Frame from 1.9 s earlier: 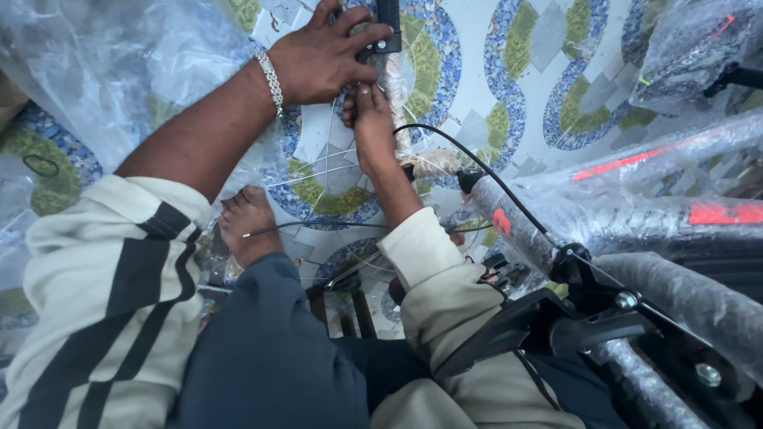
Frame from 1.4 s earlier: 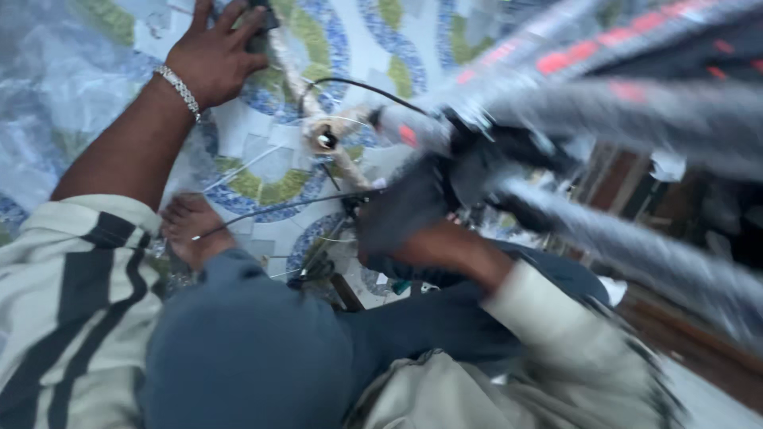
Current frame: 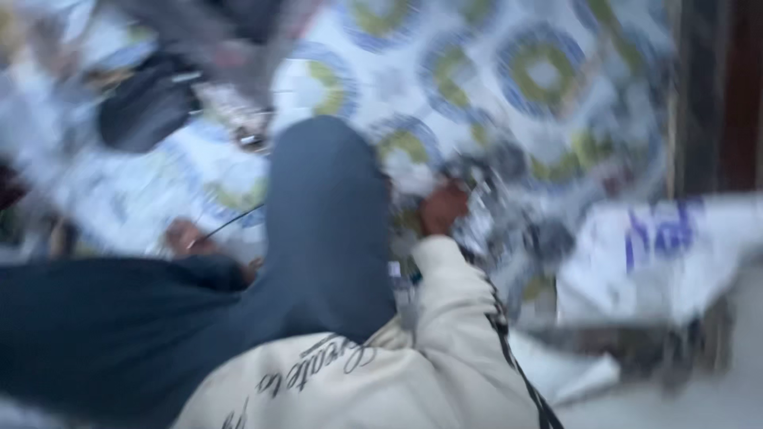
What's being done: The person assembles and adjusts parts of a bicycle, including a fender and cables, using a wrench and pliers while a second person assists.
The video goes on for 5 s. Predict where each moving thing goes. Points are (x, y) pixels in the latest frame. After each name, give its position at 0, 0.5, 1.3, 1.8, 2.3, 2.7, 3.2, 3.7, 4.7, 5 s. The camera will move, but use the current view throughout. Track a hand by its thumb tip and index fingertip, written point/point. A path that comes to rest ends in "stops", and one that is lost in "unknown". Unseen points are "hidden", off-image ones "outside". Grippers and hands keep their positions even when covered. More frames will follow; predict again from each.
pink-handled pliers: hidden (501, 234) (588, 279) (189, 196) (243, 204) (251, 157) (220, 139) (205, 127) (222, 155) (216, 152)
thin steel brake wire: (168, 157) (168, 157) (168, 157) (168, 157) (168, 157) (168, 157) (151, 114) (167, 109) (156, 111) (165, 112)
silver brake barrel adjuster: hidden hidden hidden hidden (207, 110) (207, 110) (207, 110) (207, 110) (232, 117) (226, 115)
right hand: (429, 186)/(455, 179) (483, 231)/(477, 224) (548, 298)/(547, 230) (184, 216)/(185, 151) (253, 214)/(241, 180) (244, 174)/(250, 165) (222, 146)/(219, 150) (209, 127)/(205, 136) (214, 172)/(214, 171) (207, 169)/(208, 168)

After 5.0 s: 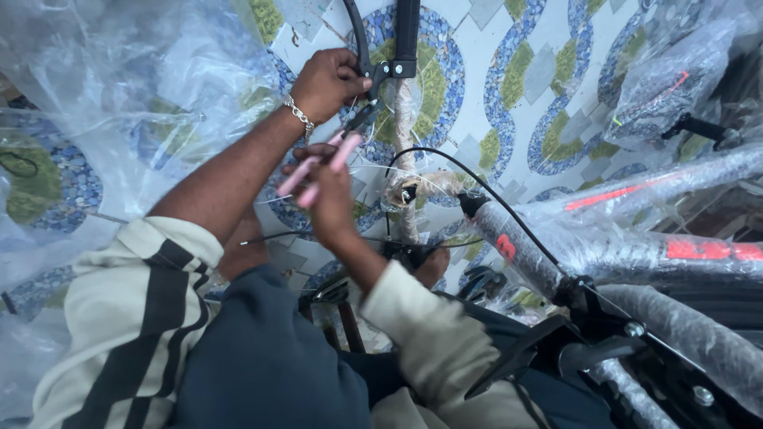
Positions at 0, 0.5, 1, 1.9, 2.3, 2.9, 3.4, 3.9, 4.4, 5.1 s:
pink-handled pliers: (336, 145) (337, 149) (357, 179) (345, 171) stops
left hand: (381, 78)/(371, 70) (378, 85)/(370, 75) (382, 97)/(380, 92) (382, 92)/(378, 93) (375, 90)/(383, 91) (369, 96)/(376, 89) (361, 84)/(362, 81) (364, 90)/(362, 89) (368, 89)/(363, 87) (373, 87)/(365, 86)
right hand: (315, 164)/(310, 152) (322, 158)/(309, 151) (353, 199)/(334, 178) (373, 150)/(386, 134) (378, 100)/(384, 90) (375, 97)/(382, 94) (374, 98)/(385, 89) (380, 93)/(380, 91) (380, 89)/(373, 97) (378, 86)/(364, 92)

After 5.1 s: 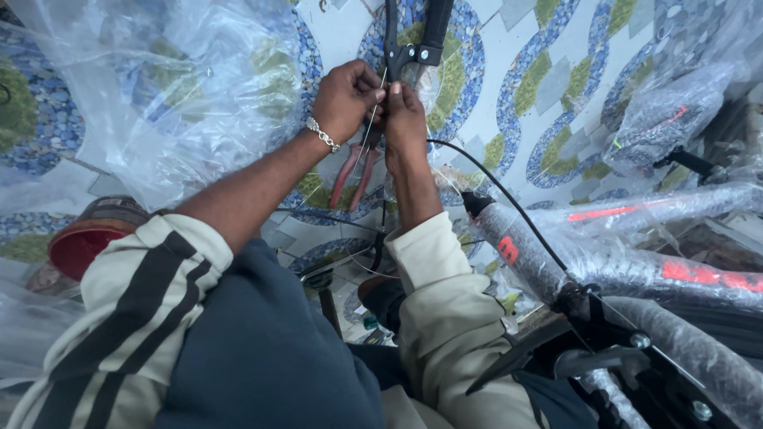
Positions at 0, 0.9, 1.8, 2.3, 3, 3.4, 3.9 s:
left hand: (397, 81)/(389, 78) (392, 78)/(387, 73) (393, 79)/(397, 56) (388, 82)/(394, 59) (392, 83)/(400, 63) (391, 81)/(400, 66) (392, 82)/(392, 84)

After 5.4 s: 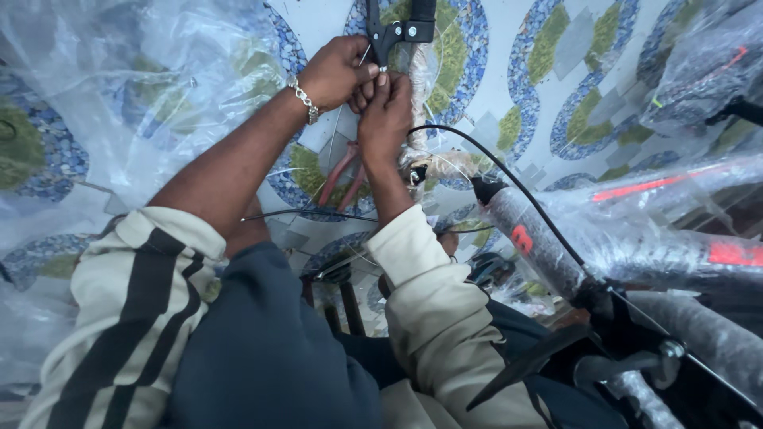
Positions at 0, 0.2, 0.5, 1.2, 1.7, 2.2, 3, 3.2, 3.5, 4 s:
right hand: (383, 75)/(373, 81) (381, 76)/(376, 81) (380, 78)/(377, 81) (376, 75)/(367, 84) (390, 71)/(372, 85) (382, 75)/(367, 81) (382, 78)/(372, 81) (382, 78)/(371, 85) (390, 73)/(374, 87) (399, 84)/(378, 99)

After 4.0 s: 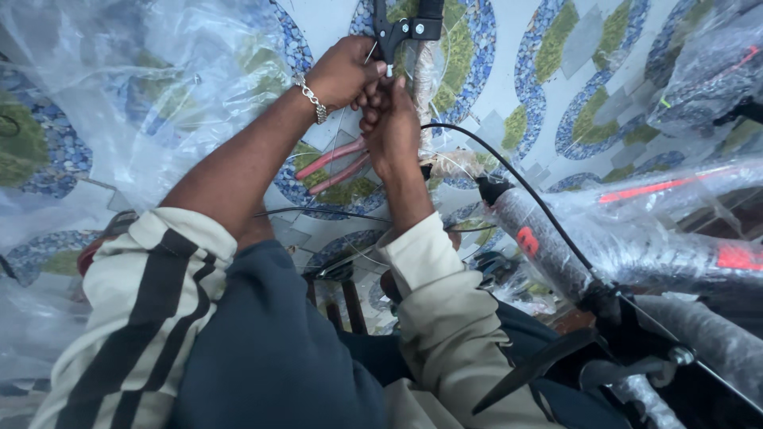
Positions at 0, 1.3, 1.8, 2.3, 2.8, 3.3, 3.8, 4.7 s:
thin steel brake wire: (366, 62) (375, 77) (380, 81) (379, 82) (381, 79) (379, 75) (379, 72) (379, 67)
left hand: (387, 64)/(384, 74) (399, 63)/(401, 71) (401, 62)/(390, 66) (407, 73)/(390, 66) (392, 74)/(385, 68) (382, 73)/(380, 71) (379, 78)/(377, 72) (391, 64)/(397, 54)
right hand: (403, 77)/(381, 92) (404, 100)/(403, 93) (408, 90)/(418, 63) (405, 92)/(409, 66) (407, 70)/(391, 74) (408, 69)/(392, 74) (412, 66)/(395, 80) (407, 68)/(390, 83)

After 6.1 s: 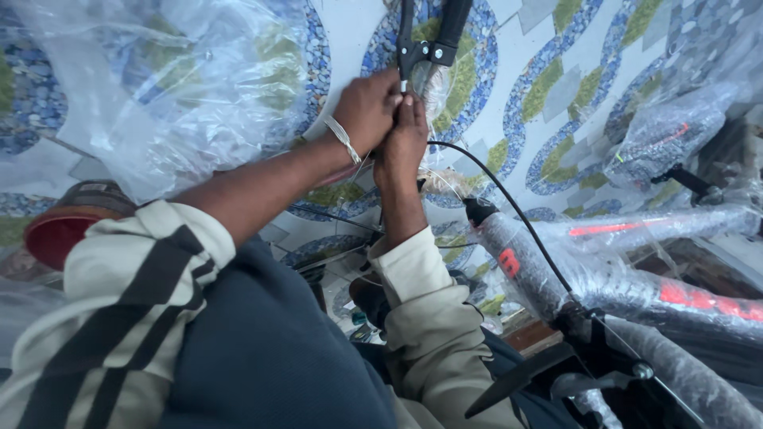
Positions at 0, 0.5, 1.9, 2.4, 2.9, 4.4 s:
thin steel brake wire: (384, 100) (386, 98) (397, 92) stops
left hand: (400, 97)/(395, 91) (398, 91)/(396, 92) (402, 80)/(403, 81) (398, 87)/(402, 78) (389, 96)/(391, 88) (392, 101)/(395, 91)

